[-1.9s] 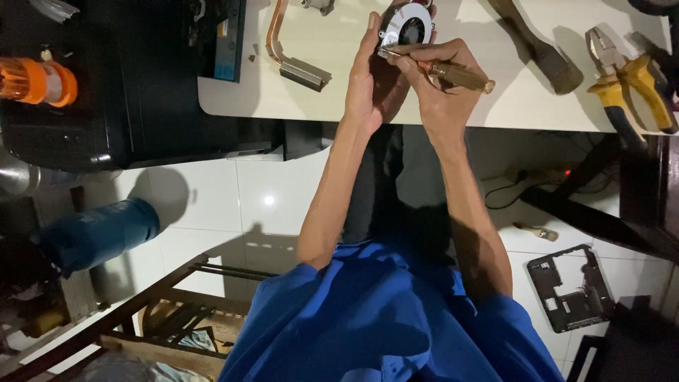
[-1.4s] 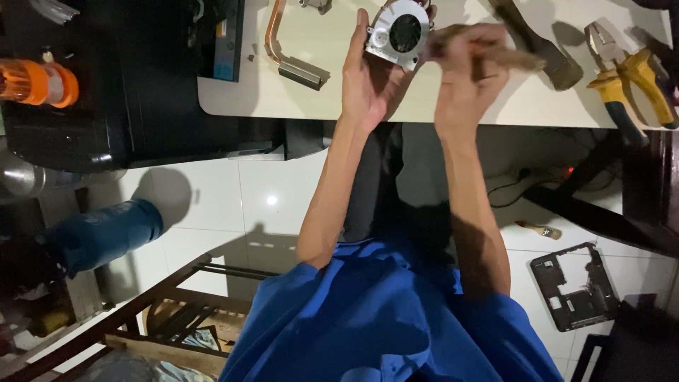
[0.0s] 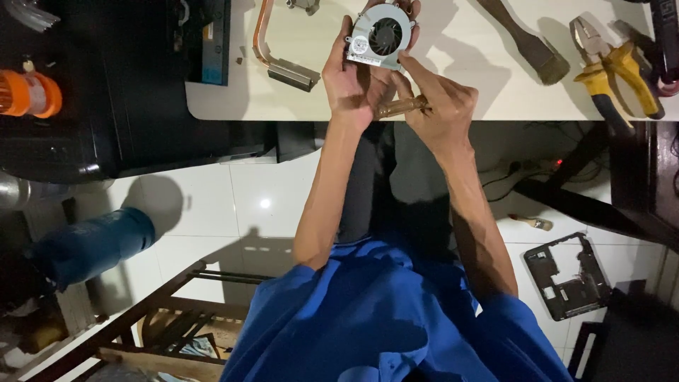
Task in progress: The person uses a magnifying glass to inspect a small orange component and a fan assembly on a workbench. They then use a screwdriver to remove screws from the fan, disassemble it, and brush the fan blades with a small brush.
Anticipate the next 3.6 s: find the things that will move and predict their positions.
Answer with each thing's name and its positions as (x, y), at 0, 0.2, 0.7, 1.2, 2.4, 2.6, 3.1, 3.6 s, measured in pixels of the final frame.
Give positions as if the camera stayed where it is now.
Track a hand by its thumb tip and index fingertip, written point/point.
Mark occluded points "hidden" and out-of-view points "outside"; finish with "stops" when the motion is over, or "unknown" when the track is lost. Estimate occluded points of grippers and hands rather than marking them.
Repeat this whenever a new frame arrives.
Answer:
silver and black laptop cooling fan: (380, 35) (382, 36) (393, 32) (424, 15) (411, 18) (414, 16) (410, 16) (406, 17)
amber-handled screwdriver: (412, 104) (416, 103) (421, 100) (484, 46) hidden hidden hidden (492, 67)
left hand: (345, 34)/(351, 16) (348, 25)/(374, 12) (354, 20)/outside (387, 33)/(391, 9) (374, 35)/(372, 17) (379, 32)/(374, 10) (391, 43)/(399, 30) (377, 42)/(377, 11)
right hand: (396, 75)/(404, 60) (397, 74)/(407, 62) (396, 72)/(414, 55) (445, 41)/(475, 79) (618, 170)/(603, 150) (626, 178)/(608, 162) (628, 218)/(601, 212) (431, 77)/(447, 69)

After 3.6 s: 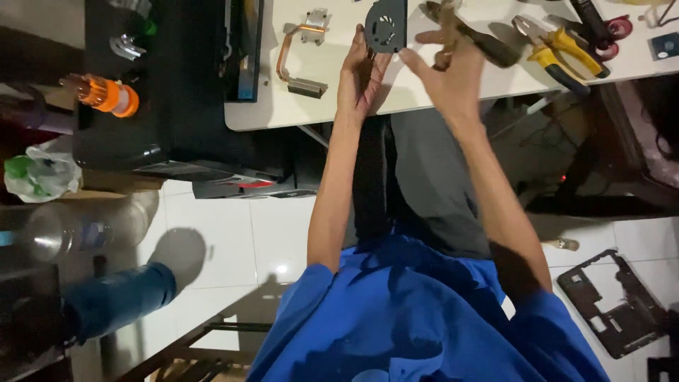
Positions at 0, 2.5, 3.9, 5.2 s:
silver and black laptop cooling fan: (385, 25) (390, 64) (416, 137) (411, 133)
wooden-handled cleaning brush: (483, 40) hidden (455, 155) (446, 139)
left hand: (366, 45)/(364, 26) (361, 53)/(382, 40) (399, 130)/(416, 125) (397, 133)/(398, 120)
right hand: (406, 49)/(417, 43) (486, 63)/(468, 58) (445, 154)/(445, 148) (436, 138)/(439, 134)

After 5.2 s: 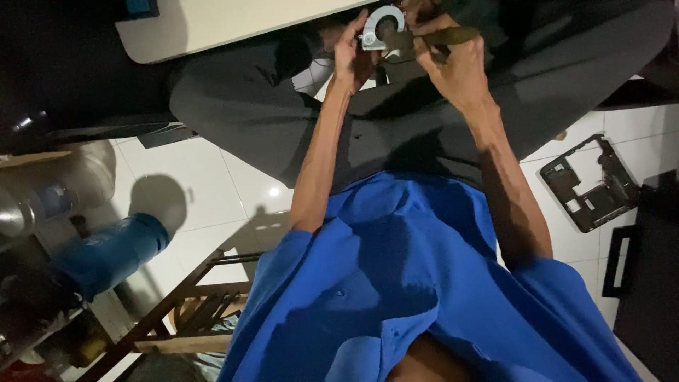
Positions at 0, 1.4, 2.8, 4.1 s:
silver and black laptop cooling fan: (383, 29) (392, 39) (389, 37) (394, 34)
wooden-handled cleaning brush: (429, 38) (456, 54) (452, 6) (451, 26)
left hand: (366, 32)/(365, 12) (361, 40)/(373, 29) (351, 39)/(366, 26) (387, 46)/(373, 26)
right hand: (415, 42)/(419, 35) (435, 48)/(439, 42) (433, 9)/(432, 15) (430, 30)/(427, 22)

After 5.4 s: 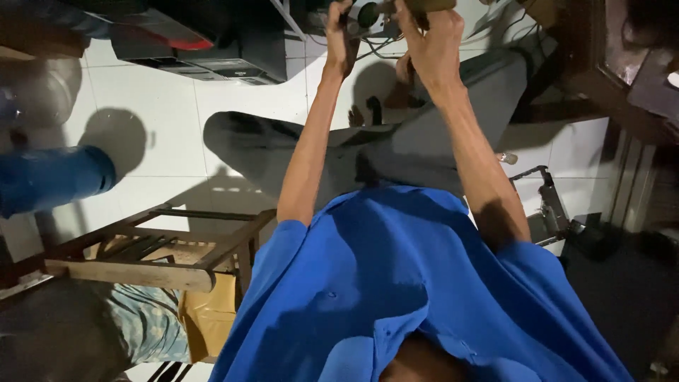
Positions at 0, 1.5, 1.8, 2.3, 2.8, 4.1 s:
silver and black laptop cooling fan: (368, 16) (355, 2) outside outside outside outside
wooden-handled cleaning brush: (412, 6) (391, 3) outside outside outside outside
left hand: (345, 5)/(356, 8) outside outside outside outside (326, 67)/outside
right hand: (401, 7)/(401, 15) (373, 12)/outside outside (371, 1)/outside outside outside

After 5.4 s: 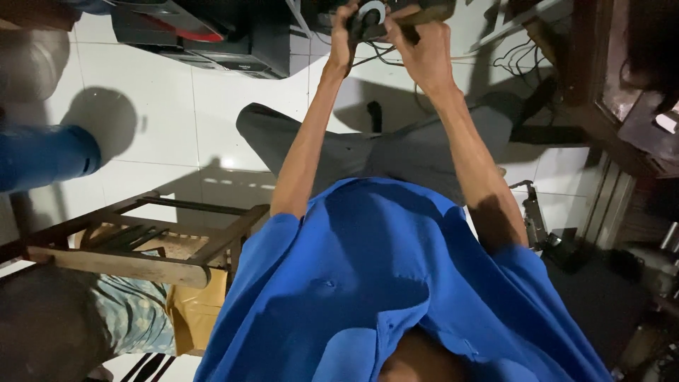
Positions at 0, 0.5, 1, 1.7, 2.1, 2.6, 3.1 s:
wooden-handled cleaning brush: (416, 16) (419, 15) (422, 14) (423, 11) (425, 11) (417, 13) (433, 10)
left hand: (345, 12)/(363, 3) (341, 32)/(353, 16) unknown

